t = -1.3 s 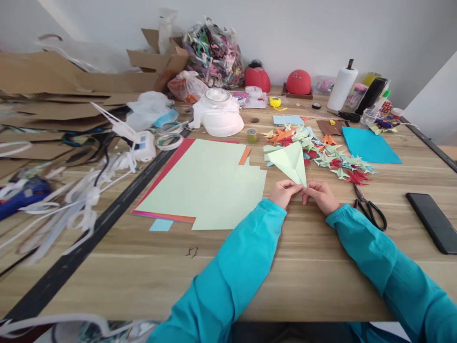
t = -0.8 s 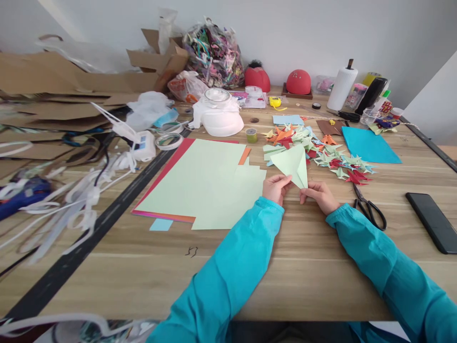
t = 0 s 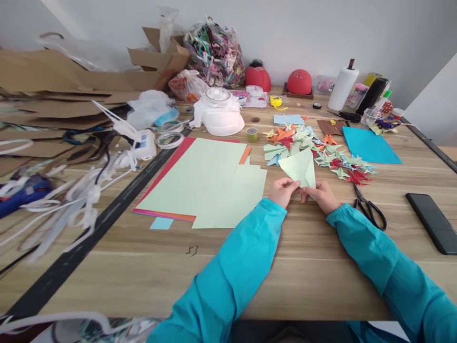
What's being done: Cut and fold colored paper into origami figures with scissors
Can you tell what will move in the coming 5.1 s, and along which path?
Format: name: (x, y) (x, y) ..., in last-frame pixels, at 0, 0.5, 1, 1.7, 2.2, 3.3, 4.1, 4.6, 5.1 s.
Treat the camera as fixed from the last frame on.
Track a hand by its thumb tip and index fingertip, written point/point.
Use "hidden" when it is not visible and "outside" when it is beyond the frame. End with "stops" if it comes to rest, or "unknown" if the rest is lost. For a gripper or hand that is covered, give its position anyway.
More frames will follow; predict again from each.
light green folded origami paper: (301, 168) (281, 160) (295, 162) (284, 161) (290, 164) (285, 163) (300, 175) (301, 183) (300, 184)
left hand: (303, 181)/(298, 186) (285, 170)/(278, 178) (299, 178)/(293, 181) (298, 177)/(296, 179) (295, 174)/(296, 180) unknown
right hand: (300, 188)/(303, 198) (302, 188)/(303, 196) (299, 187)/(301, 198) (302, 192)/(304, 200) (298, 188)/(303, 201) (303, 182)/(302, 194) (307, 191)/(302, 186) (310, 192)/(305, 192) (309, 196)/(306, 196)

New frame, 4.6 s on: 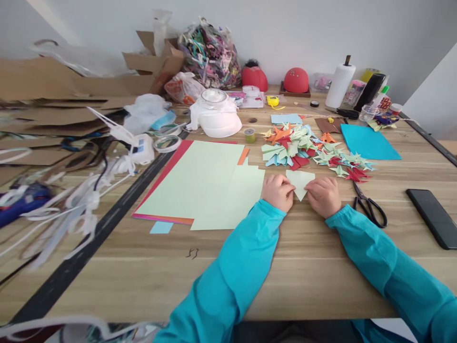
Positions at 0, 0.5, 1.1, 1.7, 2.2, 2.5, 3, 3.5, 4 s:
right hand: (309, 191)/(304, 191) (308, 195)/(305, 195) (306, 188)/(309, 194) stops

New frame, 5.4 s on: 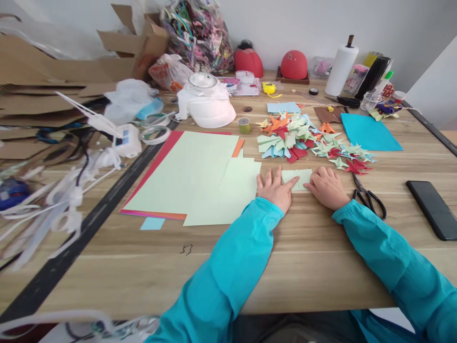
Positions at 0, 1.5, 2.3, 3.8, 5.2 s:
light green folded origami paper: (298, 179) (297, 180) (297, 178) (305, 172) (300, 180)
left hand: (289, 189)/(298, 176) (290, 197)/(293, 195) (294, 190)/(296, 189) (289, 184)/(290, 183) (297, 188)/(298, 193)
right hand: (305, 184)/(313, 184) (305, 192)/(306, 198) (303, 190)/(299, 188) (315, 179)/(308, 182) (305, 190)/(296, 191)

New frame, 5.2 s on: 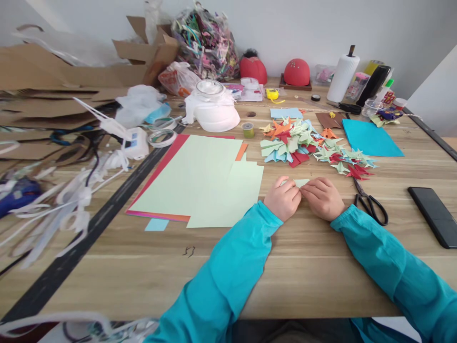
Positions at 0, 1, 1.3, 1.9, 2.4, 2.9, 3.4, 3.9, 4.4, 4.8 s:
left hand: (299, 193)/(299, 197) (296, 191)/(300, 193) (294, 189)/(299, 191) (294, 182)/(286, 183) (294, 186)/(293, 176) (298, 185)/(294, 184) (298, 181)/(295, 181) (299, 183)/(296, 183) stops
right hand: (307, 194)/(298, 195) (307, 192)/(302, 194) (308, 191)/(304, 189) (312, 182)/(309, 173) (312, 183)/(312, 179) (320, 178)/(307, 185) (304, 190)/(305, 190) (302, 195)/(305, 198) (302, 195)/(304, 198) (301, 198)/(302, 195)

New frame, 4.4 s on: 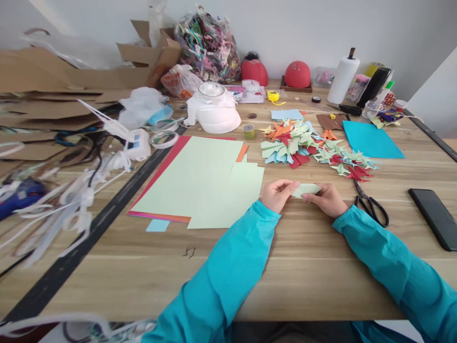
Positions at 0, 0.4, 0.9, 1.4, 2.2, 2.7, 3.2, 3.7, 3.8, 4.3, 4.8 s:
left hand: (301, 184)/(297, 187) (299, 183)/(297, 187) (307, 194)/(302, 196) (307, 189)/(302, 196) (304, 186)/(303, 190) (296, 178)/(300, 191) (303, 184)/(295, 197) (306, 191)/(300, 196) (307, 191)/(301, 197) (300, 180)/(301, 197) (296, 179)/(294, 197)
right hand: (302, 196)/(304, 199) (301, 199)/(302, 197) (301, 202)/(306, 204) (300, 202)/(306, 203) (303, 196)/(314, 207) (304, 194)/(314, 206) (304, 193)/(312, 201) (304, 194)/(312, 207) stops

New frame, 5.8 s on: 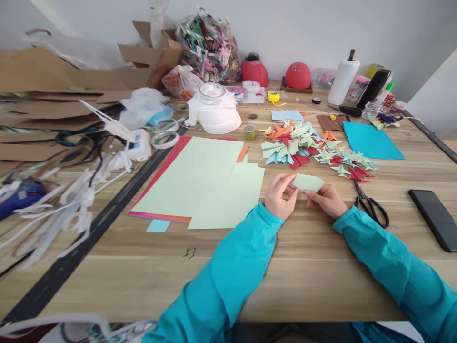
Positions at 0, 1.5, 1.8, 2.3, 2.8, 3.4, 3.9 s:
light green folded origami paper: (307, 183) (301, 192) (301, 194) (302, 199) (301, 200) (298, 204) (297, 200)
left hand: (298, 187)/(298, 176) (298, 186)/(295, 180) (297, 187)/(297, 181) (301, 189)/(301, 188) stops
right hand: (305, 192)/(308, 204) (308, 190)/(302, 189) (308, 190)/(301, 185) (307, 189)/(301, 188) (305, 192)/(300, 185) (305, 196)/(295, 191) (302, 193)/(300, 194)

